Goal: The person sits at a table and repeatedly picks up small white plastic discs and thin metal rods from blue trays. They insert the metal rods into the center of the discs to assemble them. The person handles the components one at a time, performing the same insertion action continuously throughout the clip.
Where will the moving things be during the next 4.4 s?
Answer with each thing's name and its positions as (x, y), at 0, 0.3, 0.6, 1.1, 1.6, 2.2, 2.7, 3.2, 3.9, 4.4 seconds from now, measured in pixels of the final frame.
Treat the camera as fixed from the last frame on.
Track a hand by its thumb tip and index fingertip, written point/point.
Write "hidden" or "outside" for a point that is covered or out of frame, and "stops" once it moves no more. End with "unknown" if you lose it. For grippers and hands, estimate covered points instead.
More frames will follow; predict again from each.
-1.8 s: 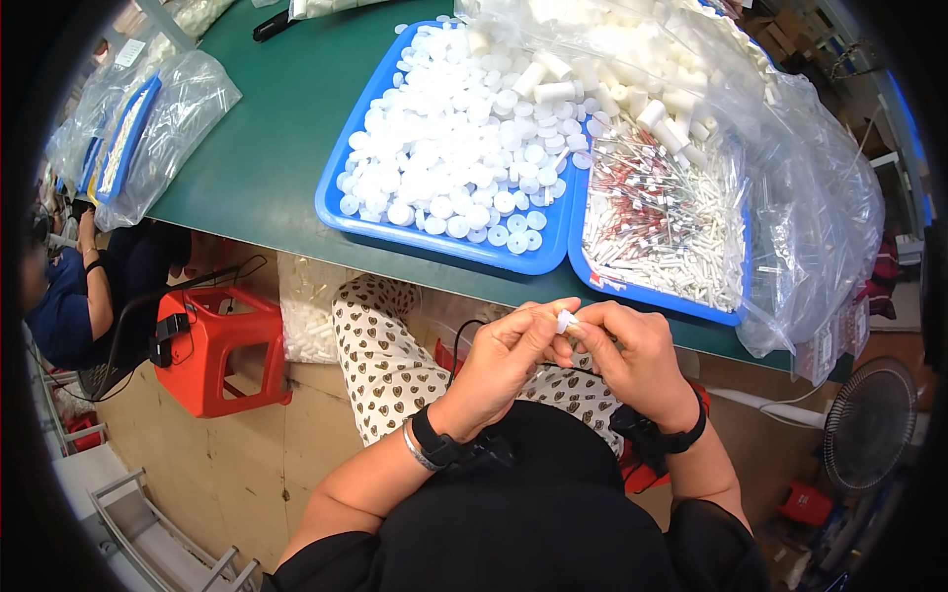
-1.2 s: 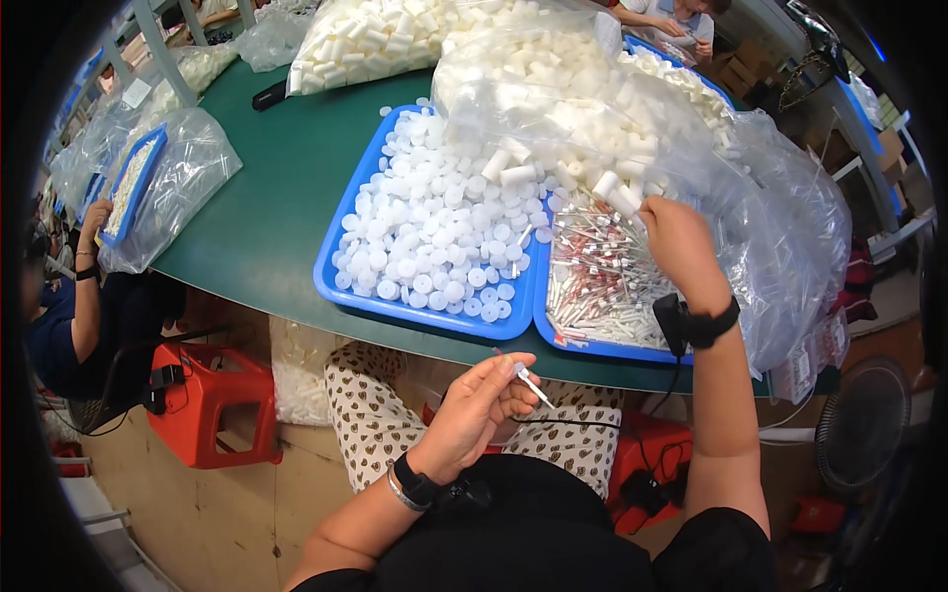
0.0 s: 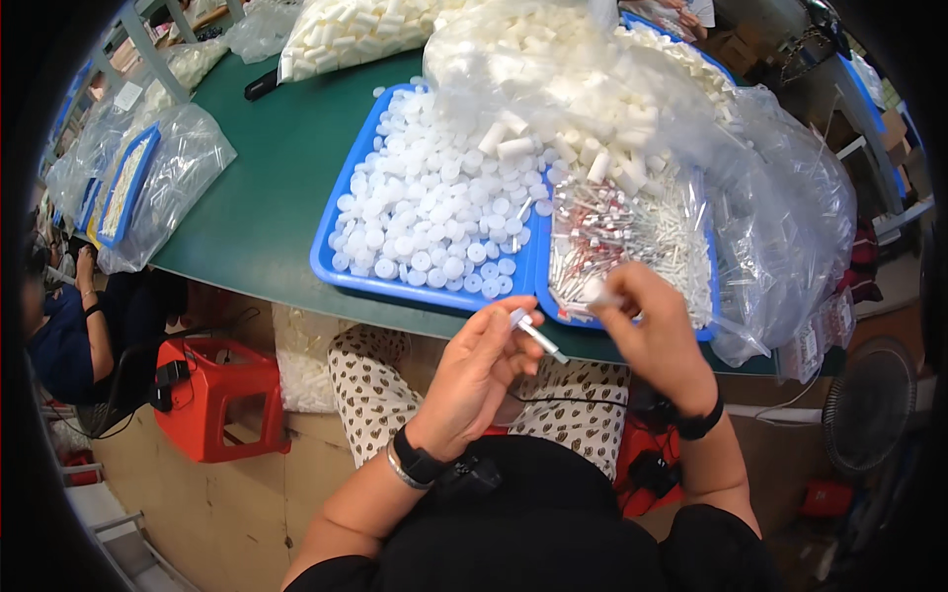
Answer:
white plastic disc: (518, 318) (547, 332) (545, 336) (535, 350) (499, 347) (505, 360) hidden hidden hidden (493, 375)
thin metal rod with white sleeve: (545, 342) (578, 335) (571, 340) (560, 348) (548, 356) hidden hidden hidden hidden hidden
white foam cylinder: (600, 293) (568, 340) (560, 349) (563, 362) (526, 350) (524, 357) (529, 373) (511, 384) (506, 372) (500, 387)
clear plastic tube: hidden hidden hidden hidden hidden (559, 358) (545, 376) (522, 387) (518, 376) (513, 393)
left hand: (498, 313)/(530, 304) (538, 333)/(554, 317) (536, 338)/(552, 318) (552, 352)/(555, 342) (522, 331)/(538, 341) (539, 360)/(539, 336) (533, 367)/(551, 327) (503, 363)/(535, 332) (479, 349)/(526, 335) (469, 362)/(517, 355)
right hand: (610, 299)/(617, 283) (571, 345)/(579, 333) (573, 346)/(572, 344) (704, 213)/(719, 206) (617, 343)/(613, 313) (559, 377)/(555, 350) (536, 388)/(529, 360) (522, 389)/(517, 367) (507, 381)/(506, 363) (514, 366)/(494, 394)

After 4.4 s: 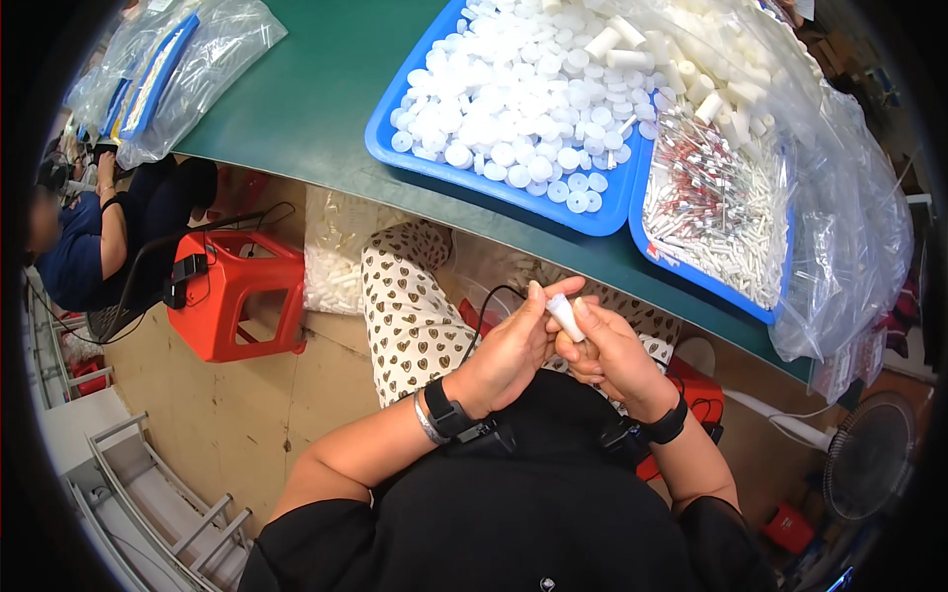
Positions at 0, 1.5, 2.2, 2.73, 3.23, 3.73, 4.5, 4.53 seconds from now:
white plastic disc: hidden hidden (610, 217) (591, 258) (593, 261) (594, 263) (616, 282) (615, 281)
thin metal rod with red wire: hidden hidden (664, 265) (623, 292) (636, 284) (634, 285) (623, 288) (623, 287)
left hand: (533, 283)/(583, 287) (590, 200)/(592, 191) (597, 192)/(629, 209) (567, 228)/(609, 252) (571, 231)/(611, 255) (581, 245)/(608, 255) (601, 266)/(623, 287) (600, 265)/(622, 285)
right hand: (582, 298)/(552, 325) (736, 208)/(739, 207) (669, 278)/(670, 265) (638, 306)/(643, 307) (648, 296)/(650, 309) (647, 297)/(654, 301) (629, 302)/(634, 300) (627, 303)/(632, 300)

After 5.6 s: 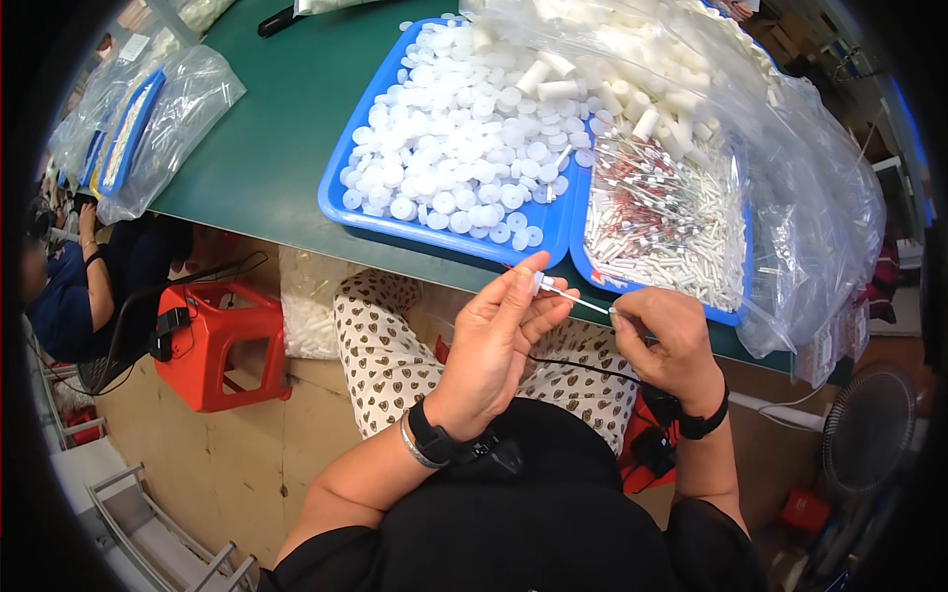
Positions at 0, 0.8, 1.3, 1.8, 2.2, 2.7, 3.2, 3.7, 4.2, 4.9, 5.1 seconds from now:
white plastic disc: (539, 280) (563, 298) (536, 274) (540, 278) (569, 312) (566, 316) (551, 318) (527, 306) (521, 307) (532, 317) (541, 326)
thin metal rod with red wire: (572, 297) (581, 308) (560, 293) (565, 302) (577, 341) (599, 361) (605, 345) (590, 325) (582, 313) (585, 313) hidden
white foam cylinder: hidden hidden hidden (698, 144) (600, 314) (576, 339) (579, 332) (561, 317) (555, 311) (559, 315) (561, 330)
clear plastic tube: hidden hidden hidden hidden hidden hidden hidden (736, 177) (599, 318) (592, 315) (580, 335)
left hand: (523, 275)/(546, 259) (548, 296)/(568, 280) (518, 265)/(545, 256) (521, 272)/(552, 261) (556, 310)/(581, 301) (552, 305)/(575, 303) (567, 320)/(575, 316) (550, 293)/(565, 305) (542, 299)/(556, 295) (557, 313)/(563, 305) (568, 331)/(581, 309)
right hand: (621, 319)/(624, 311) (583, 317)/(581, 312) (668, 168)/(666, 161) (694, 162)/(698, 159) (607, 313)/(598, 300) (587, 333)/(585, 327) (736, 224)/(736, 220) (732, 219)/(737, 210) (587, 337)/(593, 309) (584, 334)/(592, 307) (577, 348)/(577, 324)

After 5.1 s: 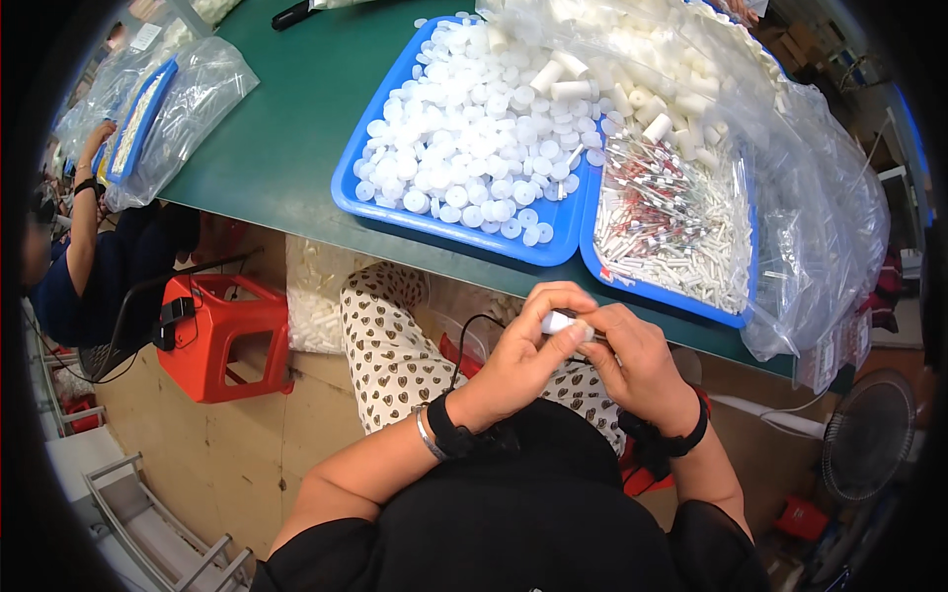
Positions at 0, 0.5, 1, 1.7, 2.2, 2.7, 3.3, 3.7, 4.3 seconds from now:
white plastic disc: (550, 321) (549, 320) (540, 327) (529, 336) hidden hidden hidden hidden hidden
white foam cylinder: (569, 326) (573, 326) (556, 341) (538, 354) hidden hidden hidden hidden hidden
clear plastic tube: (588, 332) (585, 328) (562, 345) (543, 360) hidden hidden hidden hidden hidden
white plastic disc: hidden hidden hidden hidden hidden hidden (565, 197) (557, 290) (560, 294)
thin metal rod with red wire: hidden hidden hidden hidden hidden hidden (674, 228) (597, 299) (597, 304)
left hand: (577, 327)/(589, 306) (545, 293)/(581, 272) (540, 313)/(575, 293) (513, 317)/(553, 313) (497, 328)/(518, 338) (540, 222)/(550, 201) (561, 200)/(579, 203) (538, 273)/(569, 272) (547, 284)/(566, 275)
right hand: (584, 344)/(585, 321) (564, 335)/(569, 305) (551, 348)/(557, 324) (539, 342)/(520, 353) (528, 349)/(539, 326) (647, 247)/(639, 232) (671, 245)/(681, 226) (611, 312)/(617, 300) (616, 317)/(615, 302)

